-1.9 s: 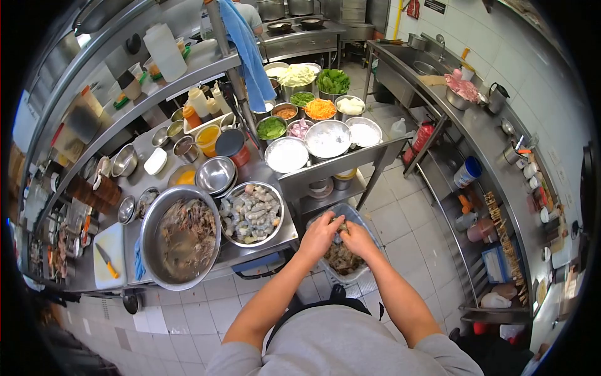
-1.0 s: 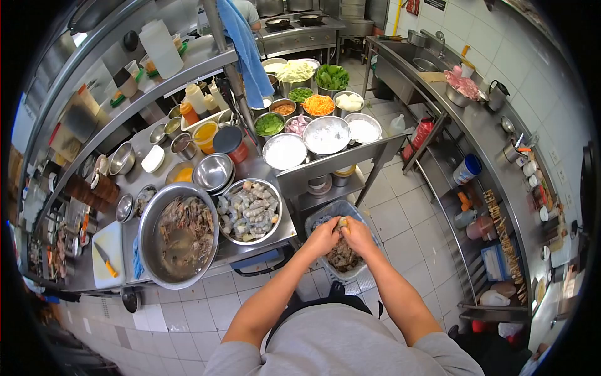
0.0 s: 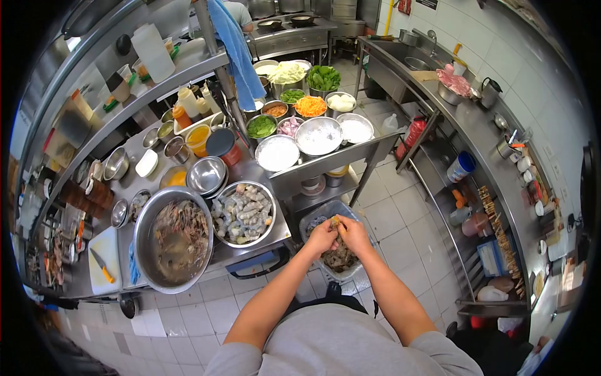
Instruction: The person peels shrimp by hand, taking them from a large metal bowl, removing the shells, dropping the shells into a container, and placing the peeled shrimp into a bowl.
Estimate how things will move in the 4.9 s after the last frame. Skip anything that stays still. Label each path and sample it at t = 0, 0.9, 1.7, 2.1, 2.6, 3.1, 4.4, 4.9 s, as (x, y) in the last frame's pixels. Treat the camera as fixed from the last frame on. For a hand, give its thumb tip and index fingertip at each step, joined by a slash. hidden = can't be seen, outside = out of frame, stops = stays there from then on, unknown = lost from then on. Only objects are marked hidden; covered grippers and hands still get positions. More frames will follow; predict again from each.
raw shrimp: (334, 223) (324, 229) (324, 237) (324, 241) (326, 227) (327, 229) (322, 236) (330, 240)
left hand: (337, 230)/(339, 222) (317, 235)/(321, 226) (324, 228)/(325, 233) (324, 233)/(326, 236) (326, 223)/(325, 223) (327, 227)/(324, 226) (322, 225)/(317, 225) (326, 232)/(323, 230)
right hand: (340, 223)/(338, 214) (345, 216)/(343, 211) (330, 234)/(324, 223) (329, 236)/(330, 236) (329, 227)/(328, 219) (330, 232)/(330, 227) (327, 231)/(324, 225) (332, 227)/(331, 225)

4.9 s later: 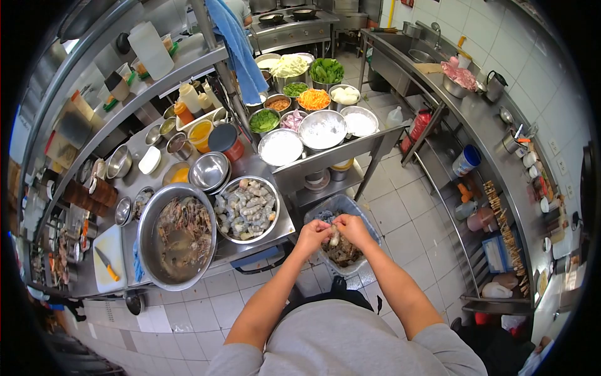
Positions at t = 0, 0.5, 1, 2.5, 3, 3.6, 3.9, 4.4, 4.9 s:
raw shrimp: (334, 235) (331, 237) (329, 220) (319, 220) (327, 216) (315, 218) (323, 225) (318, 238) (294, 230)
left hand: (330, 227)/(327, 225) (328, 225)/(327, 224) (326, 219)/(322, 217) (313, 211)/(316, 209) (321, 209)/(325, 206) (304, 206)/(308, 204) (321, 216)/(321, 214) (320, 235)/(319, 236) (289, 224)/(293, 222)
right hand: (337, 222)/(335, 220) (333, 224)/(331, 221) (334, 214)/(332, 215) (327, 227)/(329, 224) (332, 223)/(333, 215) (339, 235)/(339, 227) (343, 216)/(343, 209) (327, 233)/(325, 229) (331, 216)/(331, 217)

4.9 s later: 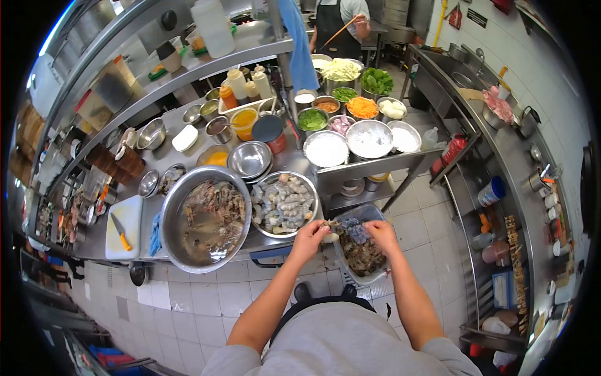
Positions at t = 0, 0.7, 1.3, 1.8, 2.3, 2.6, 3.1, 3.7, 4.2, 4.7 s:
raw shrimp: (330, 232) (161, 180) (170, 182) hidden hidden hidden hidden hidden hidden hidden
raw shrimp: hidden hidden hidden hidden hidden (187, 214) (313, 213) (371, 225) (366, 226) (363, 227)
left hand: (326, 225)/(329, 224) (155, 183)/(154, 178) (166, 181)/(169, 178) (179, 213)/(179, 208) (208, 236)/(208, 228) (190, 219)/(192, 215) (310, 209)/(307, 195) (362, 227)/(372, 211) (363, 230)/(364, 213) (359, 234)/(362, 221)
right hand: (365, 225)/(364, 226) (373, 257)/(374, 251) (380, 268)/(380, 264) (364, 261)/(363, 256) (362, 256)/(362, 251) (347, 240)/(345, 234) (316, 230)/(316, 207) (368, 228)/(364, 230) (364, 228)/(365, 226) (363, 228)/(366, 226)

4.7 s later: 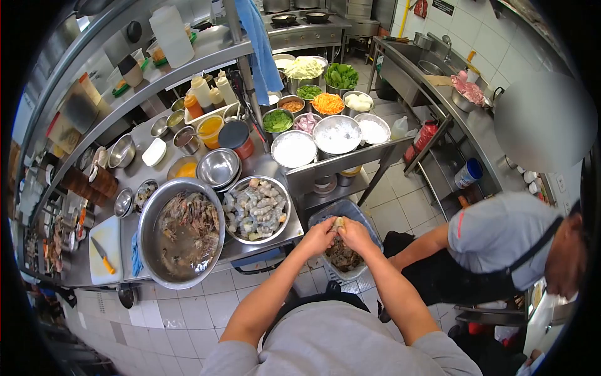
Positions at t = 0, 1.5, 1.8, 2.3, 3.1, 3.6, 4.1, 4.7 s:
raw shrimp: (339, 224) (315, 233) (319, 228) (324, 218) (315, 228) (316, 237) (302, 245) (290, 237)
left hand: (336, 231)/(337, 217) (314, 226)/(315, 229) (316, 224)/(316, 226) (318, 211)/(317, 208) (304, 217)/(308, 215) (317, 228)/(318, 228) (313, 235)/(311, 238) (286, 229)/(288, 227)
right hand: (339, 225)/(342, 222) (321, 229)/(320, 228) (322, 220)/(321, 220) (325, 215)/(327, 212) (350, 219)/(348, 215) (328, 230)/(323, 222) (315, 232)/(317, 229) (343, 235)/(344, 233)

